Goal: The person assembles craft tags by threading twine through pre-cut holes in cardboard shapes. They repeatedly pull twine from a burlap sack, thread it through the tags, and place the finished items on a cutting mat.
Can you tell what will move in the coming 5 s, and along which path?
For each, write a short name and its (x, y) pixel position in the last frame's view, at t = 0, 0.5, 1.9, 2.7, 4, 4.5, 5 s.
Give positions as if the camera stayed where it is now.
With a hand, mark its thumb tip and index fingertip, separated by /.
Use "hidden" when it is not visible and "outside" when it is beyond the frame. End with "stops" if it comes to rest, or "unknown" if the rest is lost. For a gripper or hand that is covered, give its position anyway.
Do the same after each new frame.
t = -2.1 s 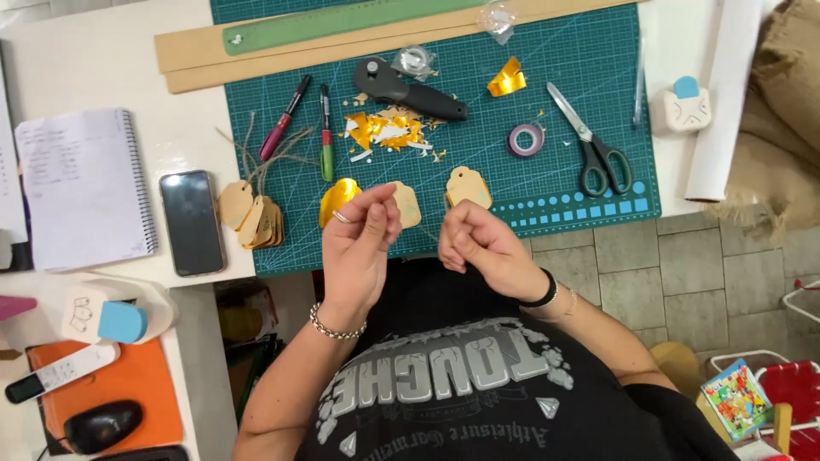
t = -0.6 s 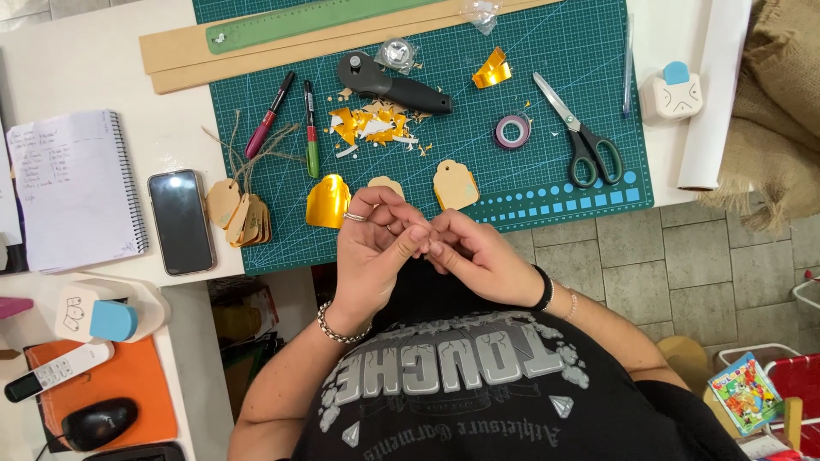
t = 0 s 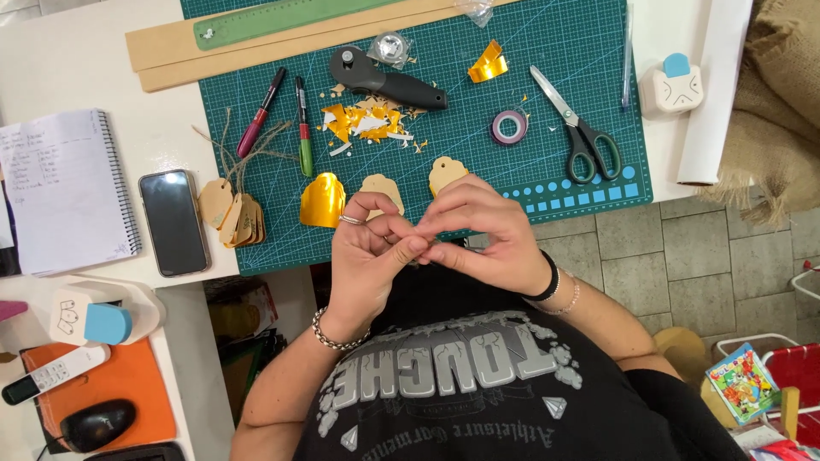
left hand: (422, 238)/(392, 212) (430, 251)/(413, 215) (365, 273)/(374, 263) (252, 293)/(253, 288) (233, 299)/(244, 294) (224, 301)/(241, 301) (243, 302)/(245, 301)
right hand: (423, 255)/(419, 232) (426, 263)/(427, 259) (365, 251)/(388, 261) (291, 271)/(293, 256) (308, 259)/(309, 257) (299, 261)/(301, 262) (310, 256)/(310, 254)

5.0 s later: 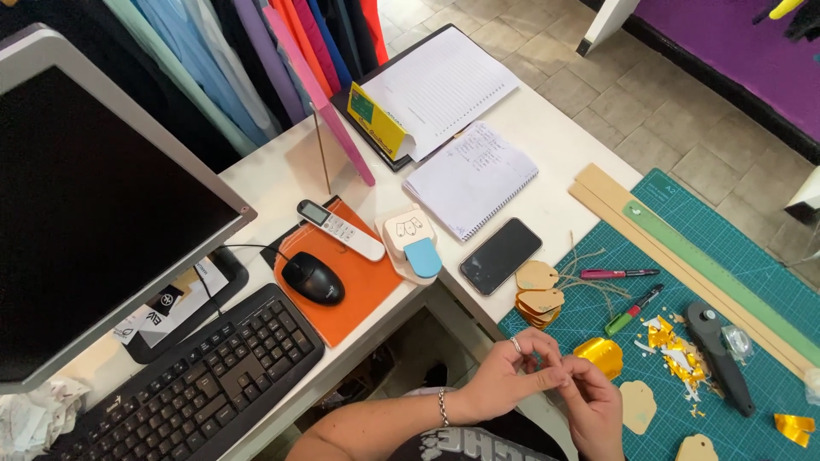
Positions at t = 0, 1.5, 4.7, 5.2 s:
left hand: (563, 373)/(557, 370) (521, 363)/(527, 371) unknown

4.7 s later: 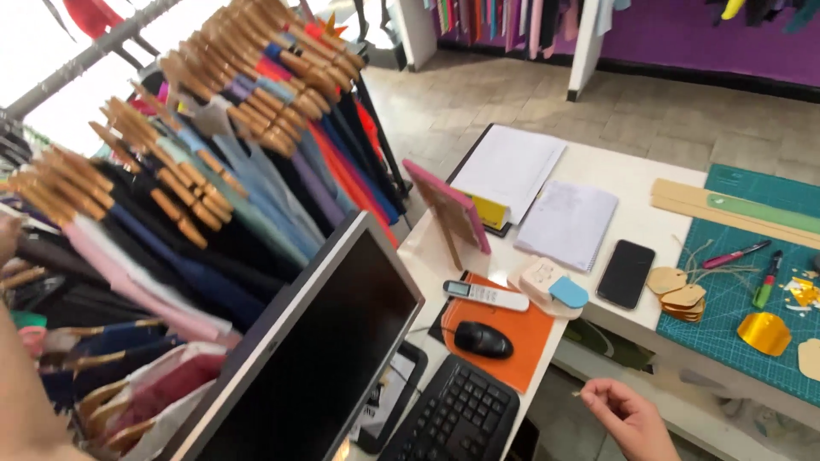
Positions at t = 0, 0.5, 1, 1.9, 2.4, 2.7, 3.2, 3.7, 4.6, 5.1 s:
short twine strand: (578, 393) (589, 400) outside hidden hidden hidden hidden hidden outside outside
right hand: (588, 391)/(582, 397) (598, 403)/(594, 402) outside outside outside outside outside outside outside outside

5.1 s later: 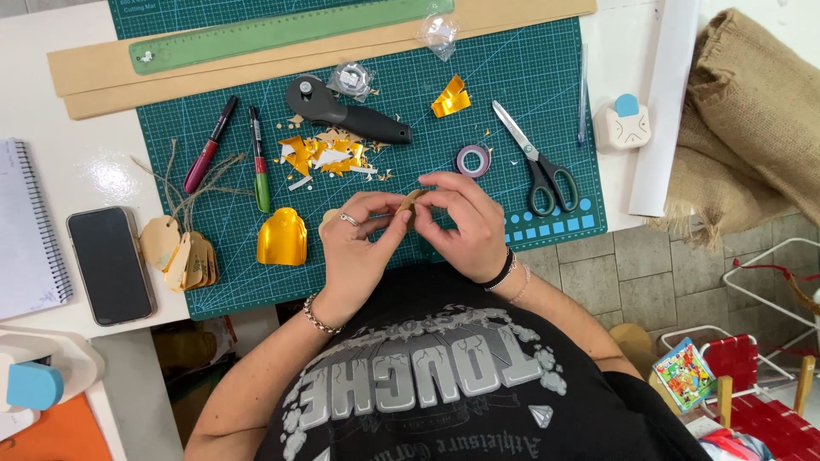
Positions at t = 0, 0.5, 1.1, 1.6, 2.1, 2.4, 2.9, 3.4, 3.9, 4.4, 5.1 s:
cardboard tag with gold backing: (410, 201) (417, 203) (403, 223) (381, 210) (404, 227) (392, 259) (394, 225) (415, 234) (419, 253) (413, 242) (159, 245)
short twine strand: (411, 207) hidden hidden (407, 220) (404, 215) (414, 210) (430, 203) (446, 195) (420, 211) (425, 211) (170, 188)
left hand: (412, 211)/(408, 196) (406, 211)/(407, 196) (395, 208)/(406, 216) (355, 194)/(365, 205) (385, 214)/(391, 217) (389, 213)/(397, 213) (401, 238)/(401, 176) (411, 252)/(445, 222) (427, 250)/(455, 261) (396, 254)/(429, 240) (186, 243)/(133, 223)
right hand: (418, 195)/(417, 201) (417, 201)/(419, 206) (408, 217)/(410, 215) (449, 220)/(438, 211) (407, 223)/(406, 209) (397, 226)/(394, 214) (401, 210)/(399, 208) (480, 154)/(476, 159) (418, 118)/(418, 124) (435, 145)/(434, 142) (425, 221)/(422, 216)

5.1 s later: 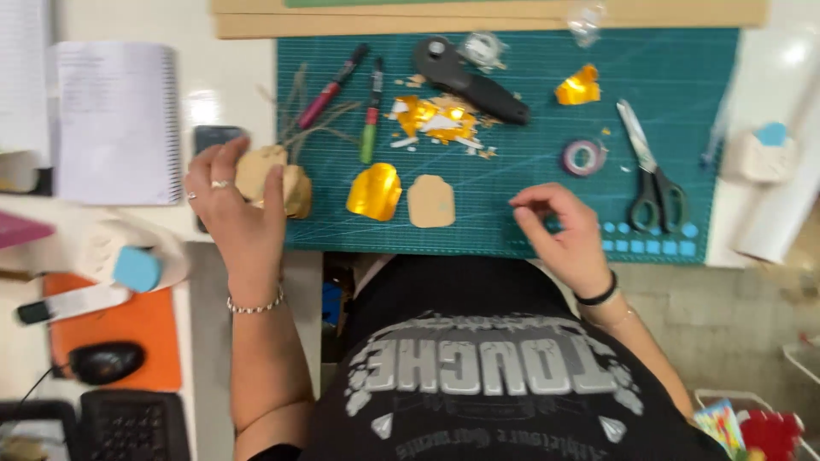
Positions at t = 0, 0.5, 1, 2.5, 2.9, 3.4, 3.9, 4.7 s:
plain cardboard tag: (430, 201) (430, 202) (429, 201) (476, 210) (508, 210) (521, 205) (530, 188) (530, 188)
gold foil tag: (374, 192) (371, 191) (354, 192) (462, 199) (497, 209) (549, 224) (611, 242) hidden
left hand: (292, 175)/(255, 145) (361, 192)/(348, 188) (341, 190)/(337, 176) (454, 203)/(456, 194) (503, 218)/(507, 205) (520, 219)/(522, 199) (750, 284)/(794, 274) (773, 244)/(796, 241)
right hand: (519, 207)/(516, 202) (435, 226)/(439, 182) (432, 223)/(432, 181) (482, 199)/(488, 176) (516, 199)/(522, 196) (521, 195)/(531, 176) (777, 294)/(789, 290) outside

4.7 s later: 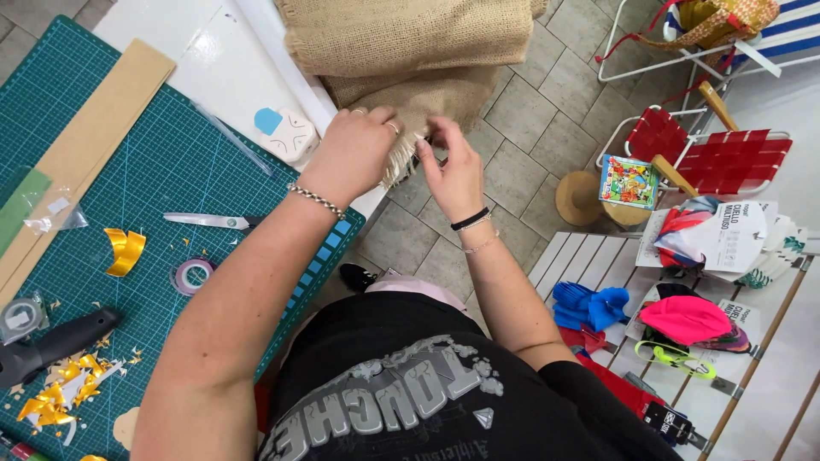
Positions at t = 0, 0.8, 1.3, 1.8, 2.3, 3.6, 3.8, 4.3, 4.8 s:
burlap fabric: (410, 58) (418, 49) (412, 44) (413, 45) (411, 46) (417, 36) (417, 40) (416, 32) (409, 28)
twine strand: hidden hidden hidden hidden hidden (481, 168) (489, 177) (449, 181) (495, 188)
left hand: (388, 151)/(396, 132) (408, 109)/(422, 101) (406, 112)/(426, 108) (417, 115)/(422, 118) (418, 116)/(423, 118) (406, 106)/(417, 96) (406, 106)/(416, 97) (456, 110)/(462, 81) (462, 88)/(462, 56)
right hand: (420, 139)/(428, 119) (441, 109)/(465, 116) (444, 111)/(472, 114) (442, 120)/(469, 115) (444, 132)/(463, 129) (496, 204)/(511, 191) (514, 216)/(519, 200) (453, 210)/(447, 220) (534, 243)/(526, 261)

